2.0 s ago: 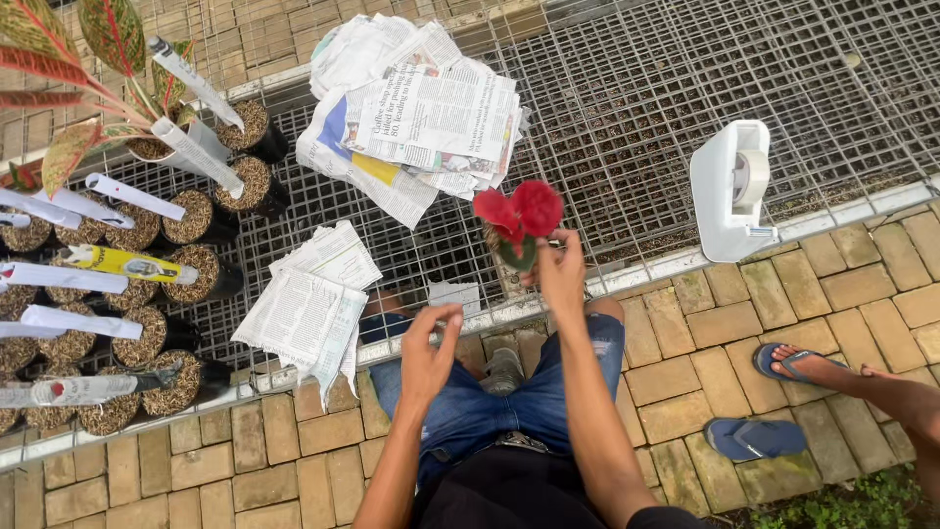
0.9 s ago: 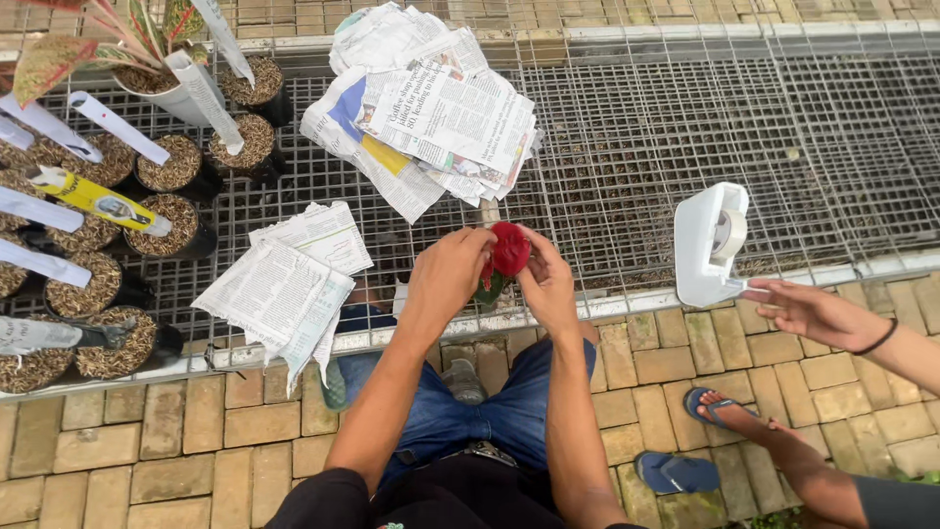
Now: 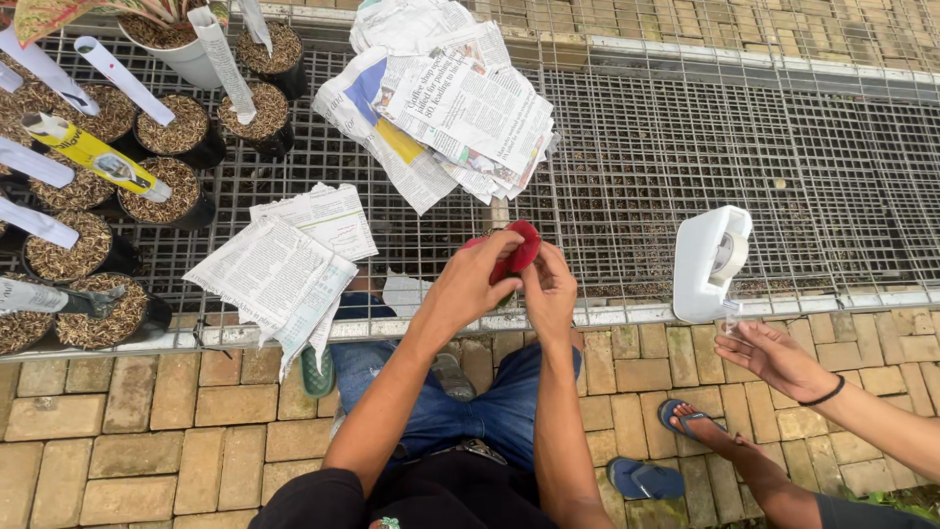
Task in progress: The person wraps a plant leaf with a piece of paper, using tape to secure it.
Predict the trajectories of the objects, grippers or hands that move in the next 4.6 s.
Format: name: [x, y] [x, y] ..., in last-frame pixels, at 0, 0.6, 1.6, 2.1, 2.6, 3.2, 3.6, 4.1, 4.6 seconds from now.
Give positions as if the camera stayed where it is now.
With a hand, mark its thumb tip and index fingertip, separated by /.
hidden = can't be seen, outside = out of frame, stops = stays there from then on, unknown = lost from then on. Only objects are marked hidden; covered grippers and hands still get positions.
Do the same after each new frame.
left hand: [514, 282]/[522, 239] [508, 268]/[519, 248] [498, 251]/[507, 235] [505, 263]/[516, 251] [510, 260]/[515, 260] [510, 262]/[518, 252] [506, 255]/[515, 253] [510, 255]/[514, 244] [496, 253]/[517, 253]
right hand: [526, 257]/[526, 238] [535, 239]/[530, 219] [510, 258]/[531, 233] [514, 259]/[521, 238] [524, 260]/[526, 241] [522, 258]/[528, 239] stops

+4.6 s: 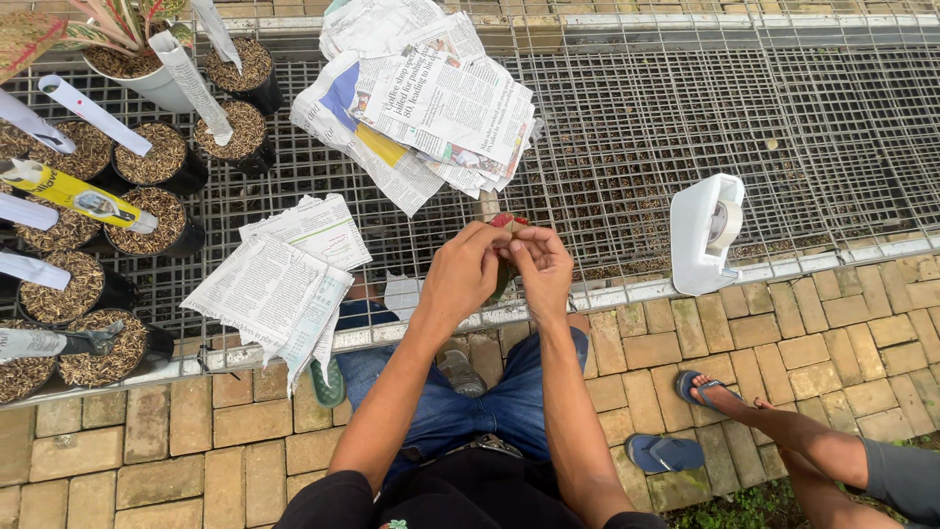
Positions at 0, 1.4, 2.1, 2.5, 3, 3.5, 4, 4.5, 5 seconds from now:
left hand: [488, 246]/[510, 243] [482, 233]/[508, 213] [497, 231]/[513, 198] [504, 240]/[508, 212] [508, 233]/[505, 208] [512, 235]/[508, 209] [499, 228]/[509, 209] [508, 239]/[514, 215] [511, 232]/[519, 209]
right hand: [512, 242]/[519, 233] [505, 239]/[513, 226] [508, 239]/[512, 233] [507, 239]/[511, 234] [517, 239]/[526, 230] [513, 243]/[516, 231] [504, 239]/[513, 225] [512, 239]/[529, 213] [511, 237]/[515, 227]

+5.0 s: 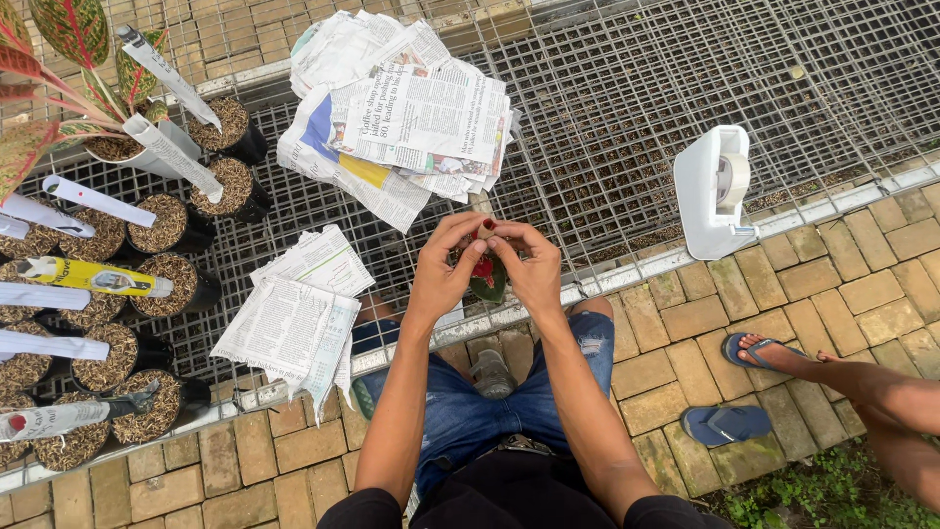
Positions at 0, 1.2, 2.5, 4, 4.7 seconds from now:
left hand: [482, 236]/[487, 211] [479, 256]/[474, 231] [480, 241]/[487, 229] [482, 240]/[482, 227] [483, 241]/[477, 215]
right hand: [488, 238]/[492, 228] [486, 241]/[487, 237] [515, 235]/[501, 224] [493, 250]/[503, 212] [481, 248]/[498, 201]

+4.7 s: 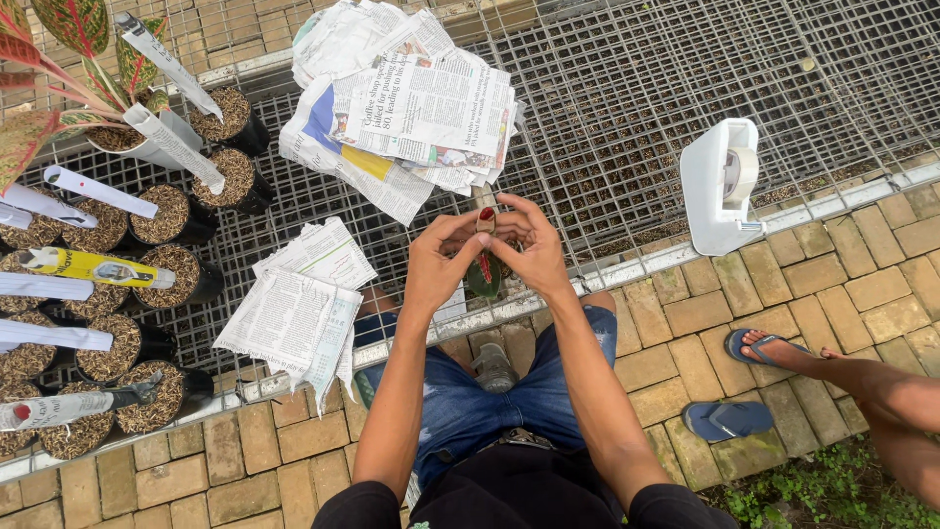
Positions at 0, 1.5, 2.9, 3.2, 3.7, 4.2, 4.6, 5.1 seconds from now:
left hand: [485, 235]/[479, 208] [474, 287]/[483, 273] [486, 245]/[481, 215] [489, 241]/[483, 211] [485, 237]/[481, 213] [479, 238]/[480, 218] [479, 238]/[480, 218] [480, 239]/[476, 224]
right hand: [483, 241]/[500, 194] [486, 235]/[500, 196] [488, 234]/[508, 225] [492, 234]/[496, 228] [496, 257]/[495, 246] [490, 241]/[487, 228] [496, 245]/[493, 230] [356, 319]/[344, 317]

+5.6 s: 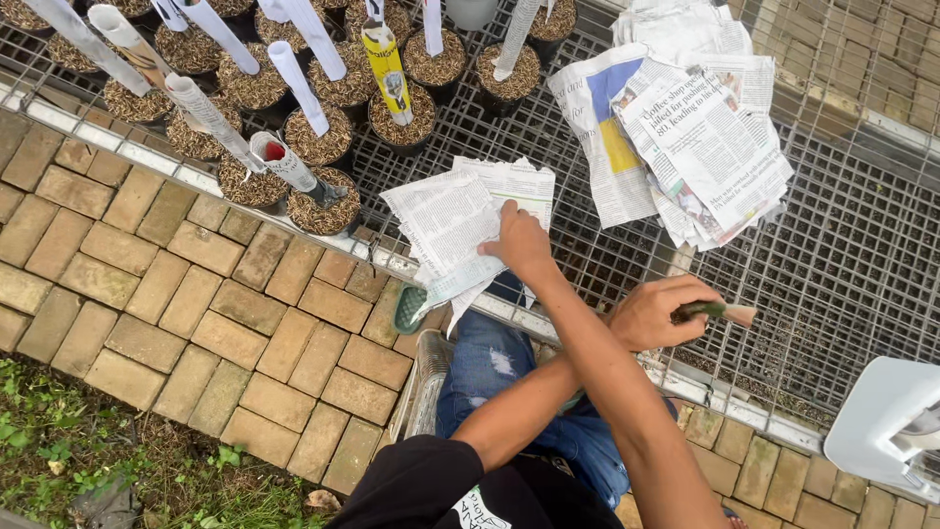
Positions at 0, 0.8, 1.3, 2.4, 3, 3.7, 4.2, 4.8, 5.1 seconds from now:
small potted plant with red leaves: [705, 312] [710, 311] [712, 310] [715, 310] [713, 311] [710, 303] [711, 288] [708, 302] [701, 308]
newspaper piece with pink and yellow graphic on one side: [446, 228] [481, 160] [492, 218] [527, 199] [541, 210] [532, 195] [533, 203] [535, 212] [535, 212]
gray newspaper piece with small text: hidden hidden hidden hidden hidden hidden [551, 178] [917, 182] [939, 268]
left hand: [704, 315]/[723, 300] [708, 311]/[726, 300] [710, 311]/[727, 298] [713, 310]/[729, 299] [708, 316]/[724, 300] [687, 311]/[688, 306] [683, 288]/[696, 268] [706, 310]/[724, 291] [705, 310]/[720, 297]
right hand: [479, 252]/[506, 223] [529, 194]/[529, 195] [511, 240]/[514, 222] [560, 225]/[553, 216] [498, 270]/[499, 255] [515, 235]/[510, 235] [603, 186]/[575, 169] outside outside

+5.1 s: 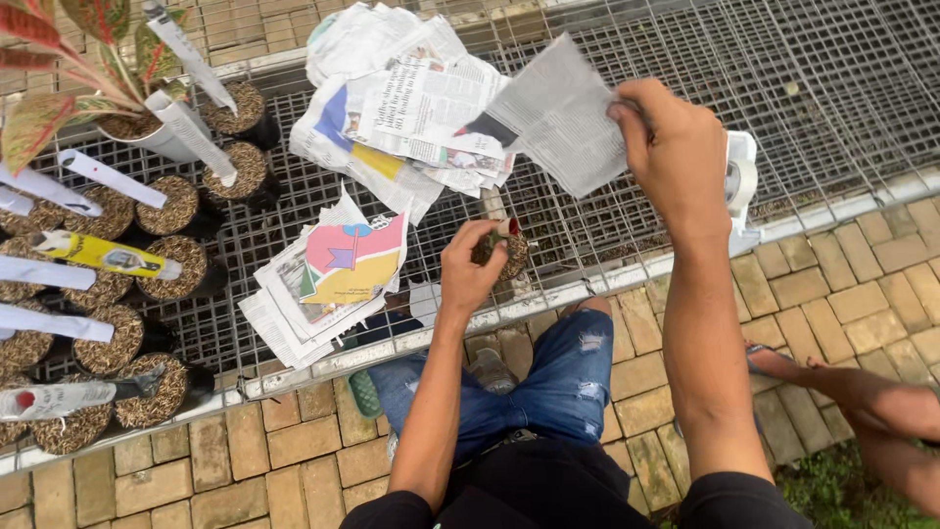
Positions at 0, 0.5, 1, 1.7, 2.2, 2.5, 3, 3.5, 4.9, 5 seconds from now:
gray newspaper piece with small text: [558, 118] [554, 219] [537, 224] [537, 242] [527, 256] [519, 253] [516, 261] [513, 258] [540, 246] [543, 246]
left hand: [503, 242]/[503, 226] [503, 248]/[503, 234] [501, 248]/[505, 232] [505, 242]/[507, 229] [505, 245]/[505, 230] [502, 248]/[494, 229] [500, 251]/[486, 250] [498, 252]/[491, 256] [500, 251]/[505, 226] [500, 250]/[507, 224]
right hand: [613, 109]/[615, 102] [596, 198]/[586, 191] [596, 195]/[598, 168] [541, 277]/[546, 260] [540, 255]/[534, 225] [515, 261]/[509, 233] [507, 266]/[506, 264] [508, 260]/[501, 261] [554, 301]/[552, 298] [521, 296]/[515, 277]

